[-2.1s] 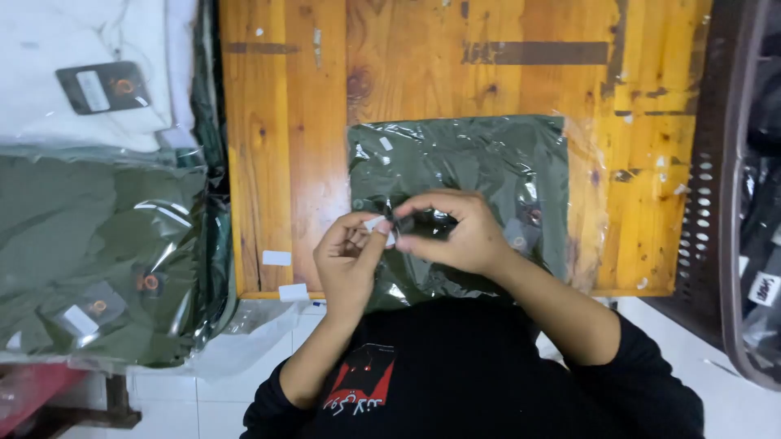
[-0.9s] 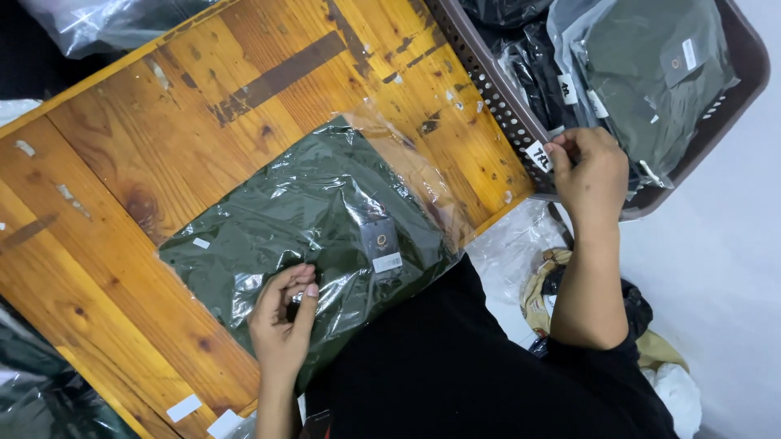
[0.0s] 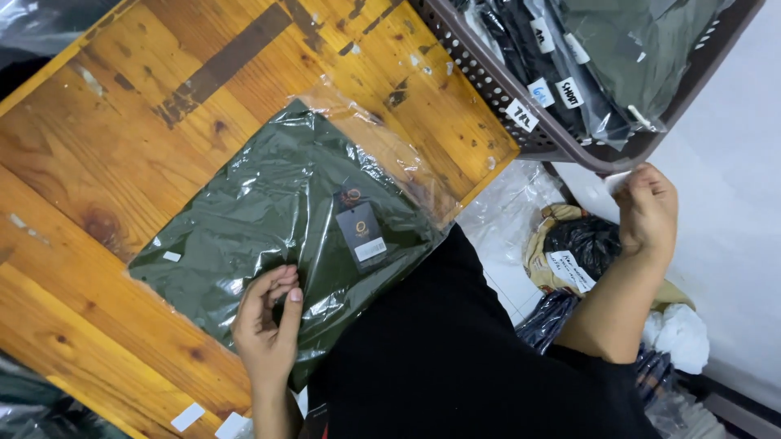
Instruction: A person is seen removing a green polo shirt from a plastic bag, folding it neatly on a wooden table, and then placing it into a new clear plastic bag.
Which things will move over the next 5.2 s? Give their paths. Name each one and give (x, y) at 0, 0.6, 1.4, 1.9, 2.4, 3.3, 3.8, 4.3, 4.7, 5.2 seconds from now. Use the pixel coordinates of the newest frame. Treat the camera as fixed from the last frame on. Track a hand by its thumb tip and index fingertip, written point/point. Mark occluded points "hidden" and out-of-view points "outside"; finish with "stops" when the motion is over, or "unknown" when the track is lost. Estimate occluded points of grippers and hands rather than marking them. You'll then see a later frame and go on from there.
white 6XL paper label: (617, 183) (413, 231) outside outside outside outside outside outside outside outside
left hand: (296, 291)/(283, 269) (303, 316)/(287, 295) outside outside outside outside outside outside outside outside
right hand: (645, 167)/(623, 172) (463, 189)/(468, 179) (188, 433)/(177, 425) outside outside outside outside outside outside (114, 437)/(86, 422)

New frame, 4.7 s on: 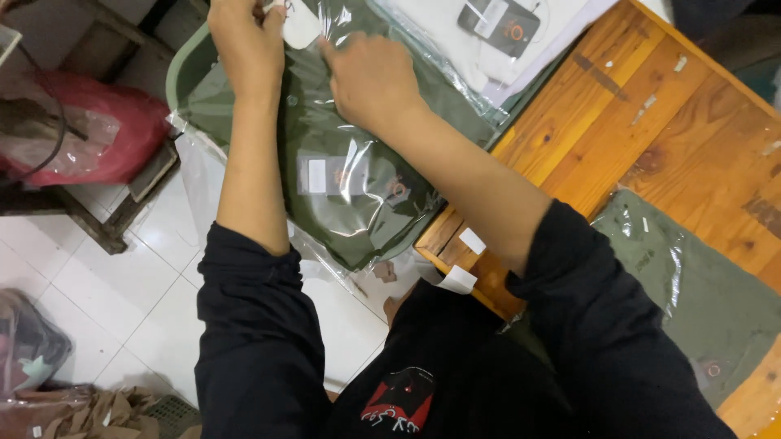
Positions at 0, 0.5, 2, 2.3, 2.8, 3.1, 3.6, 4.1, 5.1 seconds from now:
green polo shirt: (665, 305) (665, 305) (634, 289) (637, 295) (618, 295) (601, 287) (601, 288) (668, 311) (723, 292)
clear plastic bag: (674, 312) (674, 312) (684, 309) (678, 311) (666, 312) (657, 305) (672, 310) (636, 272) (705, 285)
white 6XL paper label: (297, 22) (305, 15) hidden (700, 165) stops
left hand: (276, 11)/(260, 22) (372, 61)/outside (605, 253)/(612, 220) (581, 251)/(578, 221) (573, 250)/(576, 231) (575, 252)/(579, 220) (581, 258)/(588, 222) (563, 227)/(563, 195) (570, 235)/(564, 188)
right hand: (338, 73)/(320, 41) (547, 228)/(534, 193) (744, 379)/(754, 361) (734, 373)/(744, 362) (736, 381)/(727, 370) (694, 365)/(725, 357) (728, 353)/(725, 354) outside outside

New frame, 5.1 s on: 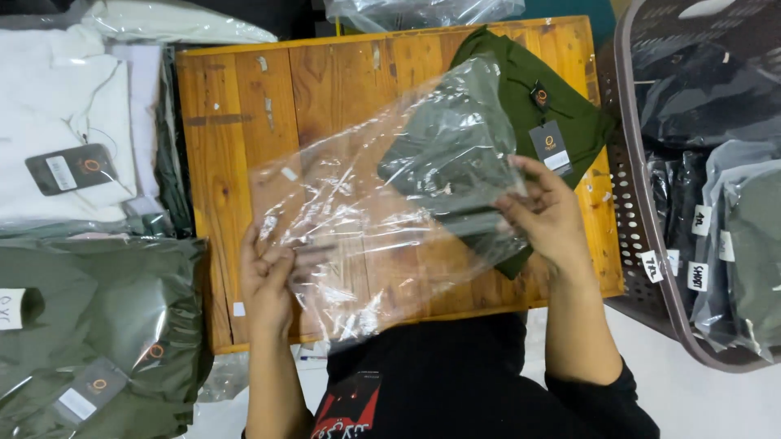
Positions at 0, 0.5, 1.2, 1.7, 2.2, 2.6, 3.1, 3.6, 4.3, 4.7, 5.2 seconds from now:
clear plastic bag: (388, 207) (417, 180) (435, 188) (455, 201) (420, 271) (385, 336) (246, 433) (273, 360) hidden hidden hidden
left hand: (289, 251)/(259, 221) (386, 144)/(375, 102) (336, 180)/(350, 192) (342, 240)/(339, 242) (306, 251)/(283, 231) (289, 333)/(300, 329) outside (283, 389)/(268, 383) (297, 348)/(286, 325) (285, 356)/(281, 353) (372, 251)/(366, 235)
right hand: (496, 207)/(513, 160) (499, 127)/(548, 65) (531, 211)/(560, 171) (568, 242)/(574, 234) (494, 289)/(496, 246) (481, 312)/(484, 324) (366, 369)/(369, 377) (304, 404)/(300, 385) (326, 369)/(319, 374) (322, 375)/(310, 379) (464, 245)/(486, 195)

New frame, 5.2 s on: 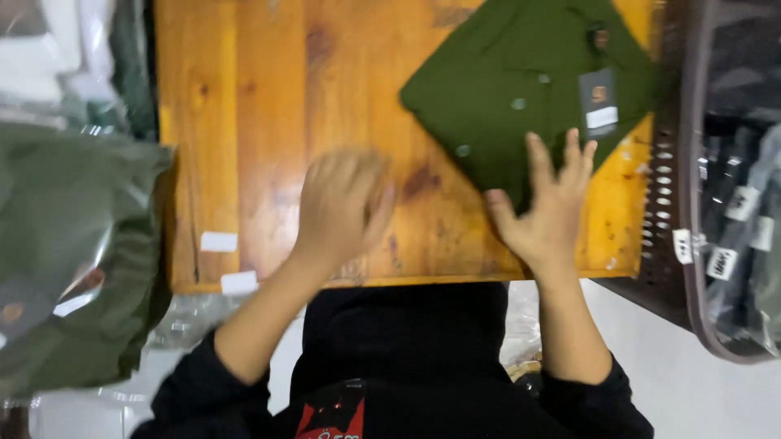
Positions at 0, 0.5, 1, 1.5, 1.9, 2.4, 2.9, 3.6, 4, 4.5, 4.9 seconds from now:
green polo shirt: (531, 98) (498, 117) (469, 172) (470, 173) (471, 173) (474, 152) (488, 153) stops
left hand: (392, 186)/(385, 166) (410, 187)/(387, 171) (401, 77)/(384, 66) (386, 69)/(386, 62) (377, 47)/(379, 47) (353, 38)/(368, 40) (422, 80)/(395, 24) (446, 109)/(435, 48) (457, 131)/(448, 38) (453, 122)/(421, 25) (484, 194)/(512, 153)
right hand: (490, 198)/(530, 140) (500, 232)/(494, 197) (578, 93)/(583, 76) (573, 65)/(578, 49) (569, 92)/(575, 79) (591, 37)/(590, 36) (590, 56)/(588, 19) (526, 91)/(542, 31) (540, 76)/(556, 20) (564, 69)/(584, 16) (475, 239)/(474, 187)

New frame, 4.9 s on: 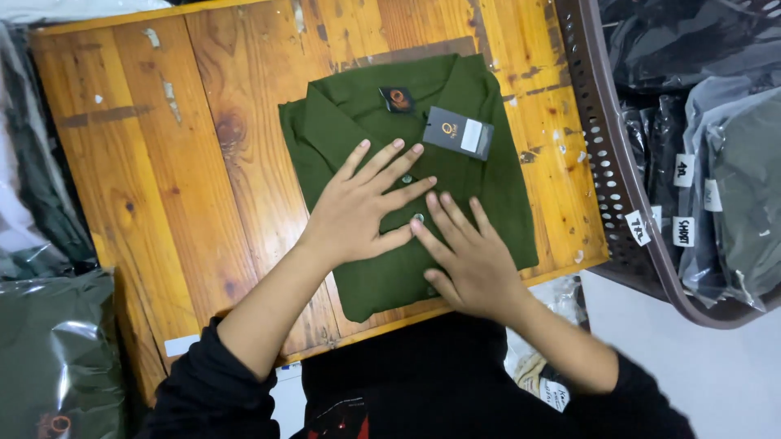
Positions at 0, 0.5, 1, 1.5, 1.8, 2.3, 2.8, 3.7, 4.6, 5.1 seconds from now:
left hand: (421, 228)/(435, 182) (420, 228)/(427, 160) (419, 229)/(432, 167) (418, 229)/(428, 165) (419, 229)/(427, 161) (419, 229)/(428, 167) (379, 188)/(377, 123) (388, 189)/(390, 160) (381, 136)/(366, 131) (395, 197)/(375, 186)
right hand: (425, 273)/(409, 223) (432, 277)/(421, 220) (468, 224)/(469, 208) (482, 200)/(479, 210) (550, 239)/(496, 192) (471, 206)/(490, 154) (466, 169)/(474, 132) (415, 221)/(426, 183) (409, 223)/(416, 188) (401, 220)/(407, 195)

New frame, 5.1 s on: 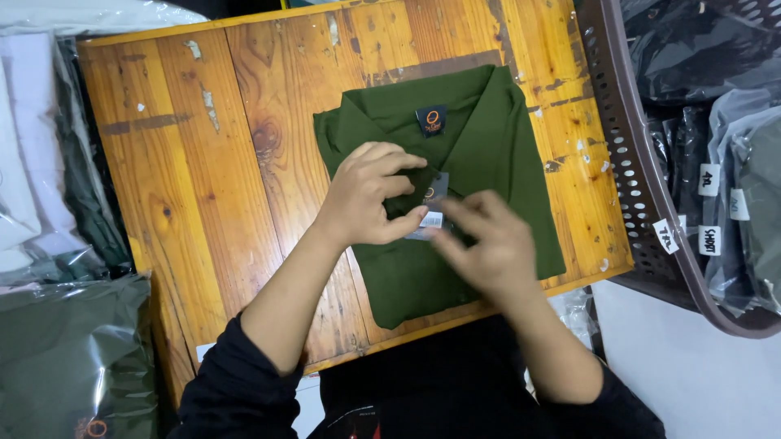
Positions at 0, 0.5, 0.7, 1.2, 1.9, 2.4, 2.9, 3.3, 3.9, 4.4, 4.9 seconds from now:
left hand: (428, 207)/(407, 196) (434, 211)/(429, 180) (433, 207)/(436, 179) (440, 217)/(437, 177) (436, 246)/(435, 163) (456, 246)/(462, 185) (456, 245)/(466, 184) (453, 246)/(459, 157) (427, 185)/(390, 93) (396, 167)/(378, 103) (389, 160)/(366, 101)
right hand: (433, 229)/(439, 205) (468, 168)/(472, 159) (468, 144)/(472, 146) (463, 172)/(470, 169) (487, 191)/(471, 173) (479, 212)/(477, 182) (465, 96)/(465, 54) (502, 85)/(496, 41) (491, 116)/(479, 71) (497, 117)/(507, 72) (455, 159)/(459, 93)

